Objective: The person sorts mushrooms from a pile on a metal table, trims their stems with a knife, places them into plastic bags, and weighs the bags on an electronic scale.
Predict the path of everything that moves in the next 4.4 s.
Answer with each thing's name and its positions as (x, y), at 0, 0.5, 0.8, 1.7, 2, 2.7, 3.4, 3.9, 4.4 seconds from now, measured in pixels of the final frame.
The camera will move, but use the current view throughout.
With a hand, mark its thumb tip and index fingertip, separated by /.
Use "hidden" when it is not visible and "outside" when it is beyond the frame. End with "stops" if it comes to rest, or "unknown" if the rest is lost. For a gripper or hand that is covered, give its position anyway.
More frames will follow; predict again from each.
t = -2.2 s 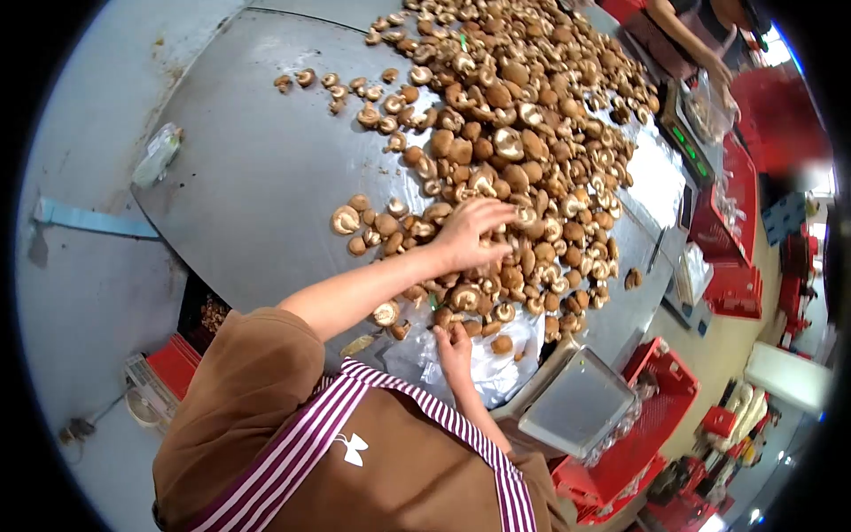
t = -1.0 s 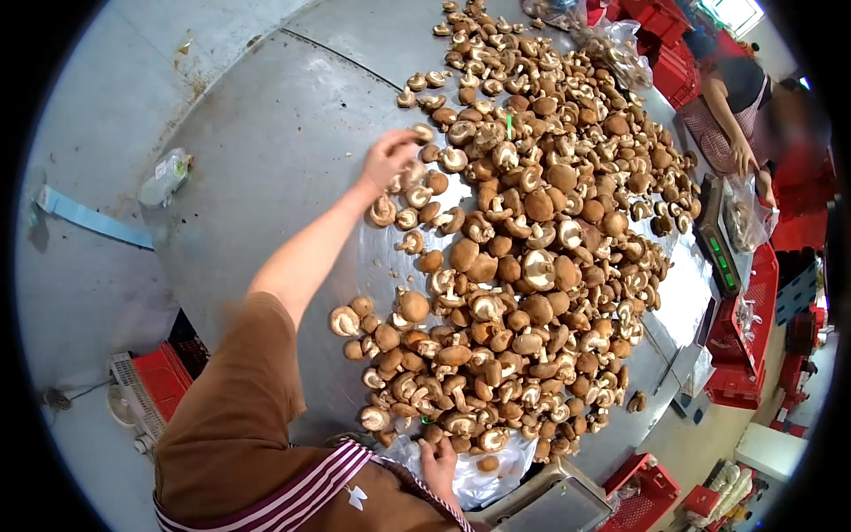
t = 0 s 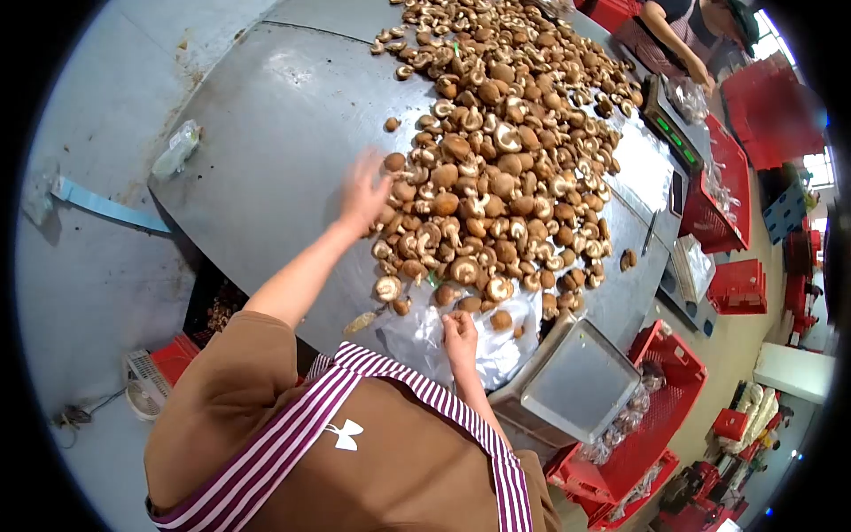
clear plastic bag: (439, 343) (452, 363) (441, 395) (427, 406) (413, 402) (427, 398) (385, 372) (386, 369) (382, 376)
left hand: (388, 179)/(382, 160) (426, 317)/(435, 281) (397, 336)/(392, 313) (385, 336)/(386, 321) (403, 322)/(406, 303) (407, 396)/(406, 385) (338, 306)/(346, 309) (328, 334)/(336, 345) (333, 356)/(347, 362)
right hand: (444, 317)/(445, 321) (487, 353)/(483, 347) (491, 387)/(486, 380) (460, 391)/(455, 384) (433, 401)/(427, 395) (476, 389)/(476, 375) (432, 413)/(427, 410) (466, 364)/(459, 359) (438, 283)/(449, 285)

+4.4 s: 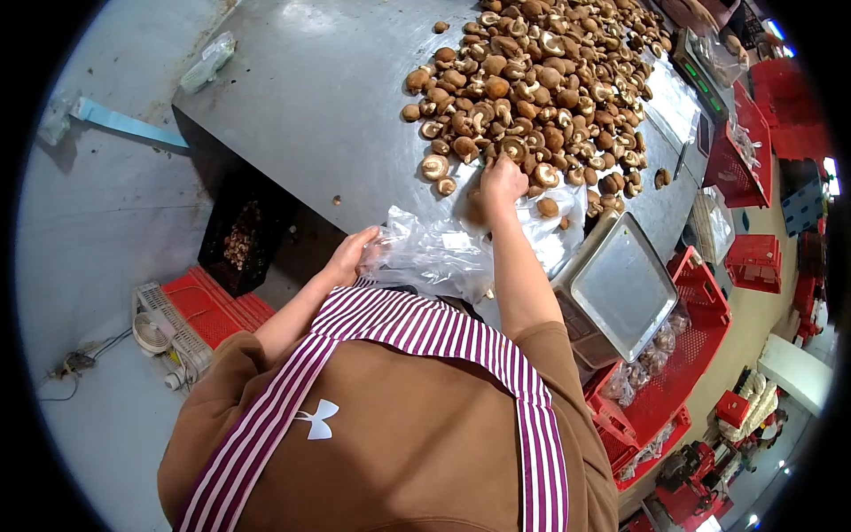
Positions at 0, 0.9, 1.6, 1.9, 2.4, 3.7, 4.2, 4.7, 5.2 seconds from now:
clear plastic bag: (425, 253) (482, 262) (432, 249) (429, 214) (477, 151) (484, 175) (469, 195) (469, 220) (474, 215)
left hand: (374, 227)/(387, 237) (446, 214)/(451, 241) (368, 211)/(392, 213) (374, 177)/(394, 180) (472, 86)/(470, 94) (462, 151)/(477, 145) (422, 158)/(443, 154) (407, 169)/(424, 164) (414, 170)/(427, 167)
right hand: (488, 161)/(498, 165) (506, 295)/(532, 262) (503, 267)/(489, 254) (495, 224)/(478, 217) (546, 170)/(523, 157) (518, 198)/(517, 162) (530, 235)/(528, 192) (546, 251)/(543, 234) (548, 257)/(547, 240)

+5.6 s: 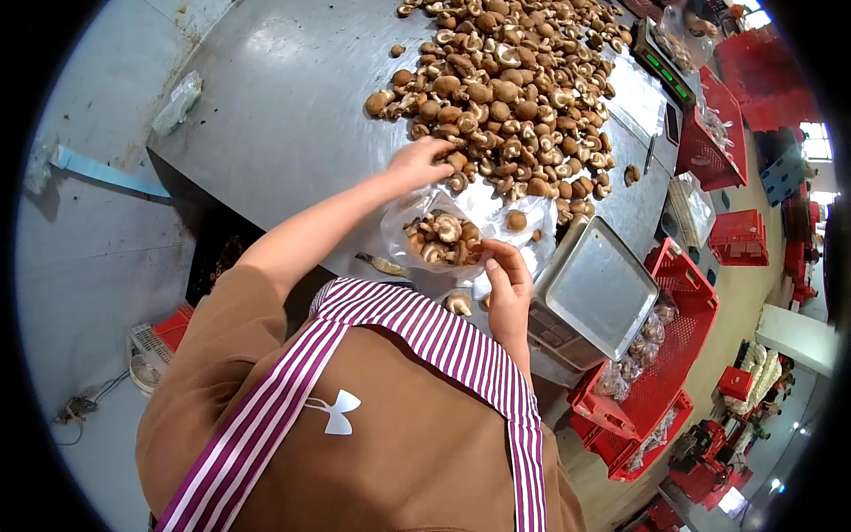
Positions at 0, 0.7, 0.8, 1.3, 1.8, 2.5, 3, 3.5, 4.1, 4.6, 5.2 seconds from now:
clear plastic bag: (435, 235) (446, 232) (447, 234) (448, 230) (451, 226) (451, 222) (449, 218) (462, 216) (418, 244) (413, 264) (421, 264)
handful of brown mushrooms: hidden hidden hidden (448, 132) (415, 83) (414, 115) (480, 79) (507, 83) (337, 191) (333, 378) hidden
left hand: (448, 169)/(448, 146) (443, 176)/(459, 159) (442, 176)/(459, 161) (458, 133)/(451, 137) (426, 83)/(422, 82) (417, 99)/(428, 96) (489, 89)/(483, 88) (515, 88)/(511, 78) (335, 186)/(347, 166) (323, 369)/(321, 368) (305, 258)/(305, 247)
right hand: (491, 262)/(485, 244) (501, 252)/(496, 238) (502, 253)/(497, 238) (505, 253)/(498, 240) (510, 252)/(503, 238) (506, 242)/(499, 229) (503, 237)/(497, 225) (510, 237)/(504, 225) (476, 257)/(469, 246) (466, 265)/(457, 253) (482, 288)/(475, 261)

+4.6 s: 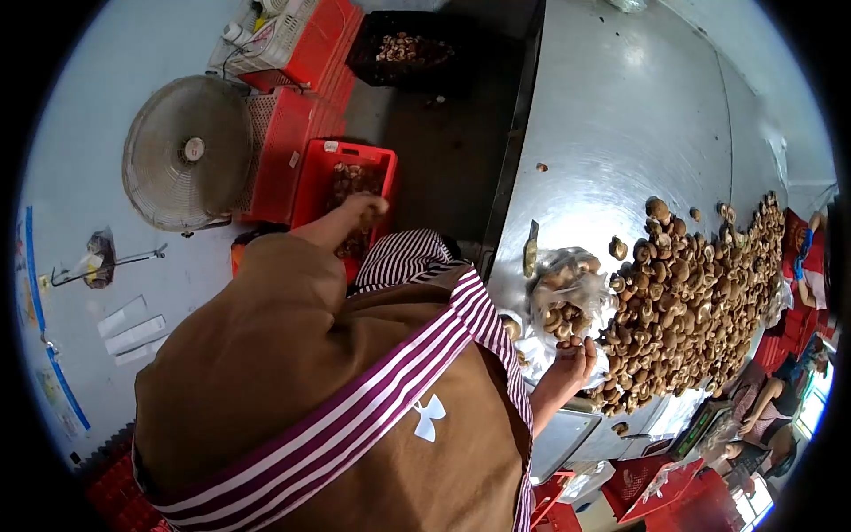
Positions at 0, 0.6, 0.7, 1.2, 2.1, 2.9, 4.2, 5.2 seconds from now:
clear plastic bag: (568, 299) (593, 322) (598, 326) (610, 328) (603, 342) (605, 335) (615, 317) (611, 313)
handful of brown mushrooms: hidden hidden hidden hidden hidden hidden (661, 259) (665, 229)
left hand: (378, 200)/(376, 195) (538, 178)/(545, 174) (604, 227)/(611, 221) (634, 287)/(651, 281) (650, 322)/(652, 331) (628, 296)/(636, 297) (654, 273)/(665, 262) (675, 236)/(677, 231)
right hand: (583, 350)/(590, 339) (586, 380)/(601, 365) (586, 375)/(600, 360) (591, 371)/(603, 358) (602, 381)/(613, 369) (591, 382)/(600, 371) (612, 359)/(617, 349) (611, 354)/(614, 344)

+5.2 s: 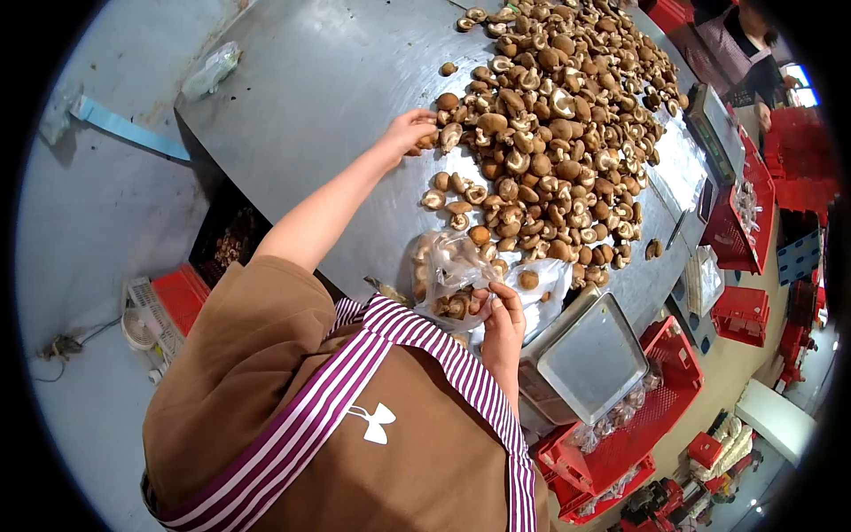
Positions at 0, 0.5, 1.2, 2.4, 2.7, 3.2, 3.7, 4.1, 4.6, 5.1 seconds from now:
clear plastic bag: (451, 279) (452, 275) (451, 273) (452, 269) (444, 274) (428, 289) (423, 297) (434, 307) (446, 303) (445, 304)
handful of brown mushrooms: (424, 138) (455, 213) (468, 142) (429, 119) (420, 138) (370, 201) (195, 261) hidden hidden hidden
left hand: (435, 130)/(436, 119) (450, 213)/(466, 202) (471, 148)/(471, 147) (447, 111)/(433, 105) (423, 119)/(447, 124) (361, 171)/(387, 180) (175, 263)/(194, 259) (360, 190)/(359, 171) (436, 188)/(436, 171) (427, 197)/(424, 179)
right hand: (494, 300)/(492, 285) (495, 291)/(491, 277) (497, 289)/(493, 276) (496, 286)/(492, 272) (491, 288)/(486, 274) (476, 312)/(474, 295) (461, 317)/(455, 303) (481, 339)/(479, 317) (496, 339)/(493, 320) (490, 332)/(487, 313)

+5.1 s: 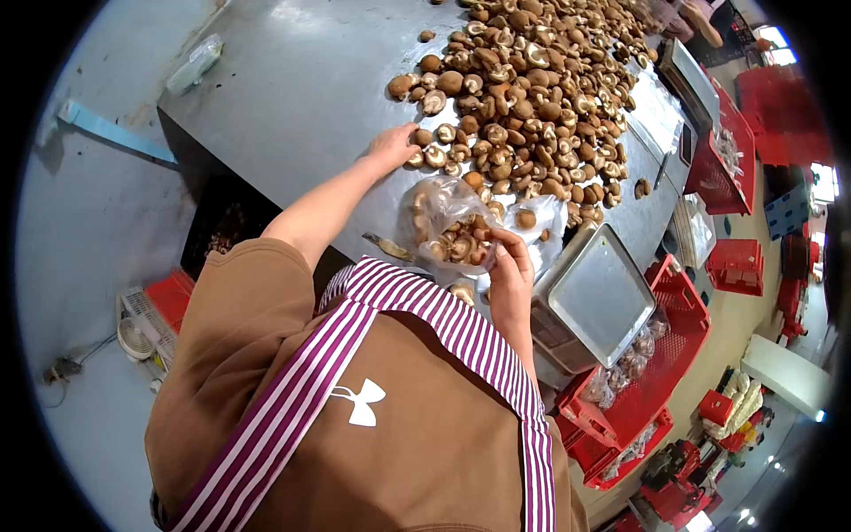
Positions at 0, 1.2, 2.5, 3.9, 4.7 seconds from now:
clear plastic bag: (451, 226) (450, 224) (634, 332) (624, 315) (629, 320)
left hand: (418, 147)/(413, 131) (410, 212)/(427, 179) (616, 305)/(632, 285) (242, 265)/(254, 252) (600, 303)/(593, 279)
right hand: (500, 249)/(493, 231) (523, 266)/(520, 248) (671, 372)/(678, 358) (675, 351)/(680, 336) (637, 347)/(650, 348)

